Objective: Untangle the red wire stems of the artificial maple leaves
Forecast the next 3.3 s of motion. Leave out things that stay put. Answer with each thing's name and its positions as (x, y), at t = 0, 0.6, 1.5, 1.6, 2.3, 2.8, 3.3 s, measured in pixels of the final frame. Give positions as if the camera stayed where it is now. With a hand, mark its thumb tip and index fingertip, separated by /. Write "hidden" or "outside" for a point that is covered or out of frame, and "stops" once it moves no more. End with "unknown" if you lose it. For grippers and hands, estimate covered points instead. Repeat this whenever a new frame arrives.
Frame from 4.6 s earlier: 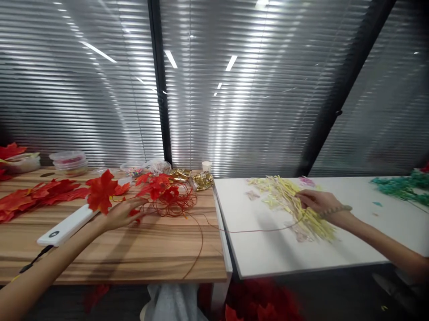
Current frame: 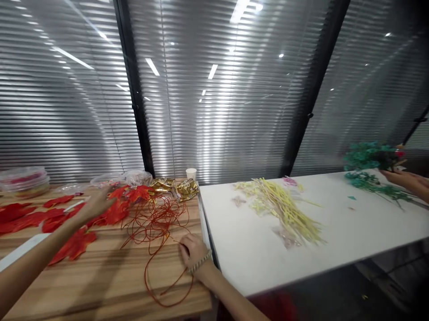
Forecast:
tangled red wire: (156, 223) (157, 222) (144, 213) (138, 234) (147, 237) (159, 207) (185, 188)
bunch of red maple leaves: (111, 212) (109, 212) (100, 233) (82, 232) stops
left hand: (119, 194)/(120, 188) (186, 261)/(186, 257) (135, 207)/(129, 198) (139, 228)/(135, 217) (152, 223)/(146, 212) (103, 202)/(99, 203) (128, 211)/(127, 193)
right hand: (183, 246)/(179, 250) (317, 223)/(308, 218) (365, 142)/(350, 143) (318, 160)/(314, 168) (163, 220)/(160, 220) (201, 183)/(201, 184) (211, 161)/(212, 166)

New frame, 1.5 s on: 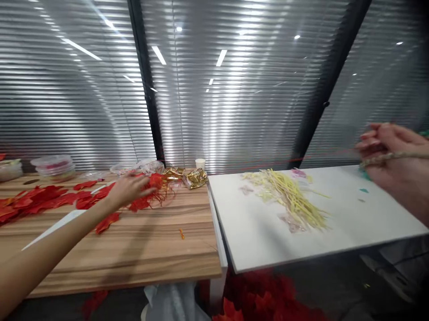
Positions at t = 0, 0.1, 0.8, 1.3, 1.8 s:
tangled red wire: (163, 194) (158, 212) (166, 214) (175, 190) (197, 175)
bunch of red maple leaves: (139, 200) (131, 195) stops
left hand: (154, 189)/(148, 183) (158, 207)/(153, 199) (170, 203)/(164, 195) (127, 184)/(123, 186) (149, 192)/(146, 178)
right hand: (378, 128)/(362, 129) (329, 147)/(323, 155) (180, 201)/(176, 201) (212, 170)/(212, 171) (222, 150)/(222, 155)

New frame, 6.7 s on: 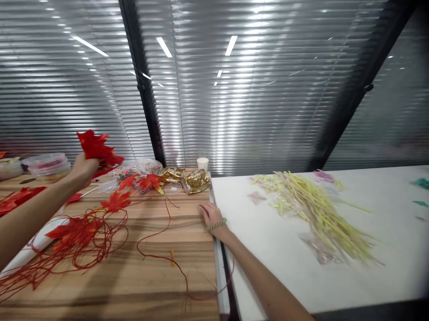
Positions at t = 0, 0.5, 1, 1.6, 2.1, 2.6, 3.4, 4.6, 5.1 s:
tangled red wire: (80, 245) (96, 241) (92, 239) (76, 248) (76, 246) (75, 245) (92, 240) (106, 235) (107, 238)
right hand: (203, 209)/(196, 207) (215, 201)/(209, 199) (213, 202)/(210, 202) (215, 203)/(213, 202) (214, 205)/(213, 204) (214, 204)/(213, 205) (217, 202)/(216, 203) (239, 194)/(238, 193) (249, 191)/(249, 192)

